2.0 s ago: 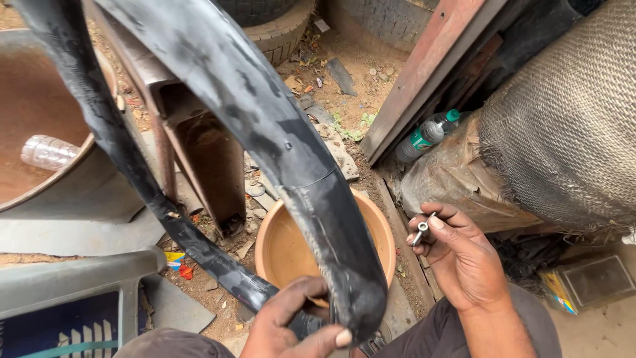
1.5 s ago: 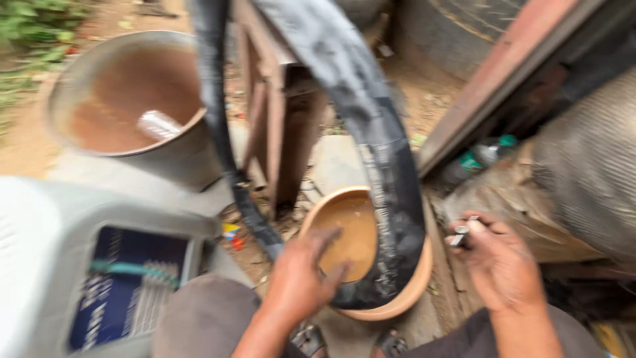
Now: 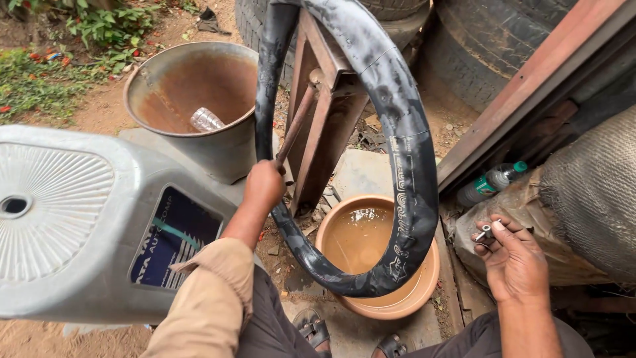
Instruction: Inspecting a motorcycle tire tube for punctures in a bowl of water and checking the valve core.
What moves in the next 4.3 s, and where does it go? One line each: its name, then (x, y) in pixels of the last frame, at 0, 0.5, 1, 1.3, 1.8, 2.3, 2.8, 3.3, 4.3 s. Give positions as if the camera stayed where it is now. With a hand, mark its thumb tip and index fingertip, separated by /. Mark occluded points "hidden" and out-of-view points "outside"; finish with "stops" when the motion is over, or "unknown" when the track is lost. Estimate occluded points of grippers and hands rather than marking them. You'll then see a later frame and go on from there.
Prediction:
black rubber inner tube: (407, 134) (409, 146) (408, 141) (405, 137) (400, 124) (402, 121) (419, 131) (428, 140) (427, 143)
small metal valve core tool: (485, 232) (474, 234) (470, 231) (469, 229) (377, 265) (261, 197) (267, 179) stops
left hand: (278, 176)/(281, 172) (276, 187)/(277, 185) (277, 182)/(276, 181) (270, 181)/(272, 180) (246, 176)/(252, 163) (241, 182)/(250, 167) (257, 181)/(256, 171) stops
right hand: (499, 227)/(495, 219) (489, 229)/(485, 220) (486, 223)/(479, 215) (484, 220)/(478, 213) (398, 258)/(391, 249) (265, 198)/(266, 194) (271, 184)/(272, 181) (271, 183)/(271, 179) (270, 187)/(272, 184)

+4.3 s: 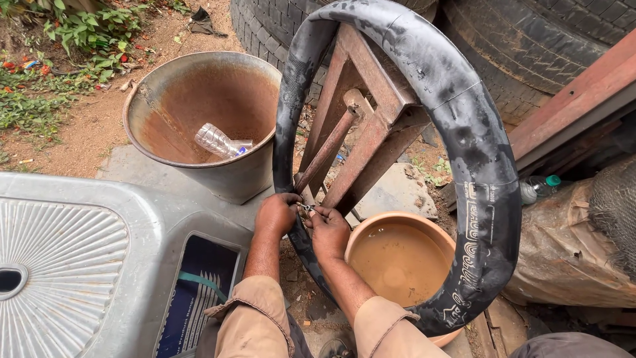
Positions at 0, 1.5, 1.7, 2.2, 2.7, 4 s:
black rubber inner tube: (485, 177) (471, 175) (472, 175) (473, 178) (475, 177) (454, 126)
left hand: (301, 207)/(299, 199) (293, 209)/(296, 201) (294, 209)/(296, 201) (292, 209)/(296, 203) (293, 208)/(298, 201) (291, 180)/(287, 180)
right hand: (313, 212)/(313, 209) (304, 206)/(306, 219) (304, 207)/(309, 217) (305, 213)/(310, 217) (306, 213)/(311, 216) (314, 239)/(313, 236)

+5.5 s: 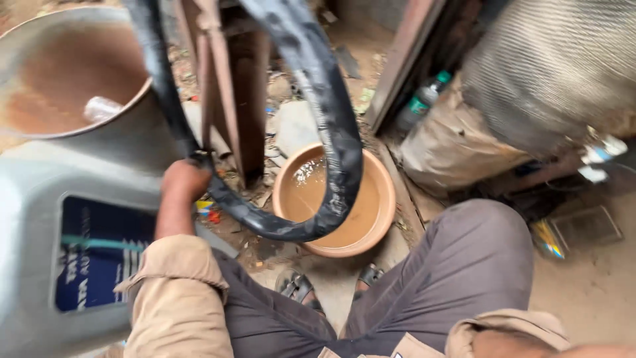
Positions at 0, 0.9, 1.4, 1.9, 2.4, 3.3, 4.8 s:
black rubber inner tube: (328, 99) (322, 85) (322, 85) (316, 88) (316, 82) stops
small metal valve core tool: hidden (343, 219) (369, 199) (360, 190) (350, 194) (358, 188) (355, 187)
left hand: (203, 173)/(195, 173) (334, 220)/(333, 216) (322, 202)/(313, 190) (331, 201)/(321, 177) stops

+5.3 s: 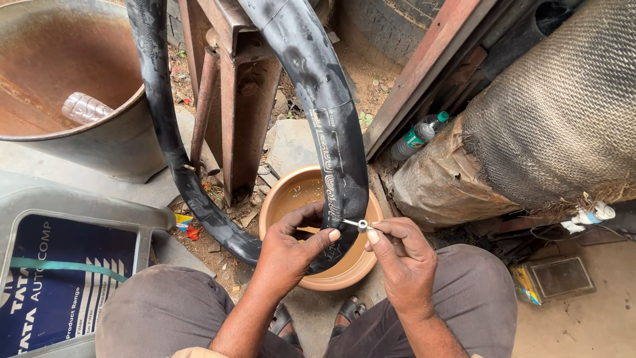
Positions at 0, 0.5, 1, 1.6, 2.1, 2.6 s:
black rubber inner tube: (331, 107) (353, 103) (370, 89) (384, 61) (434, 12) (467, 114)
small metal valve core tool: (362, 225) (422, 227) hidden hidden hidden hidden
left hand: (335, 234)/(325, 208) (319, 220)/(313, 192) (213, 148)/(194, 146) (194, 118)/(189, 127) (155, 91)/(164, 103) outside
right hand: (376, 235)/(376, 228) (438, 222)/(433, 212) (393, 243)/(397, 215) (385, 218)/(385, 201) (449, 114)/(449, 100) (531, 137)/(533, 142)

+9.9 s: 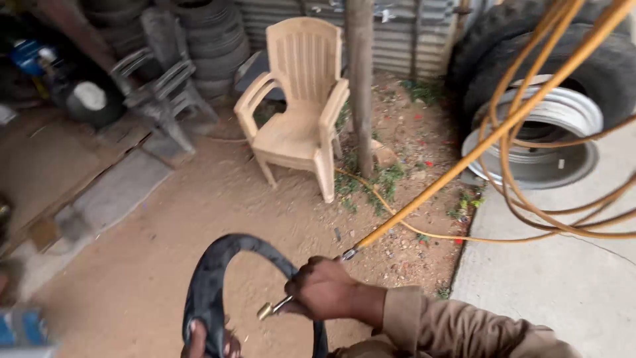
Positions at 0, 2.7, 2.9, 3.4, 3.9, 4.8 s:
black rubber inner tube: hidden (196, 229) (201, 245) (190, 241) (190, 248) (184, 240)
orange air hose with brass chuck: (350, 254) (342, 237) (340, 236) (339, 240) (337, 238) (340, 244)
right hand: (285, 317)/(304, 299) (267, 304)/(285, 286) (264, 300)/(282, 285) (263, 306)/(284, 287) (265, 308)/(282, 290) (262, 314)/(284, 294)

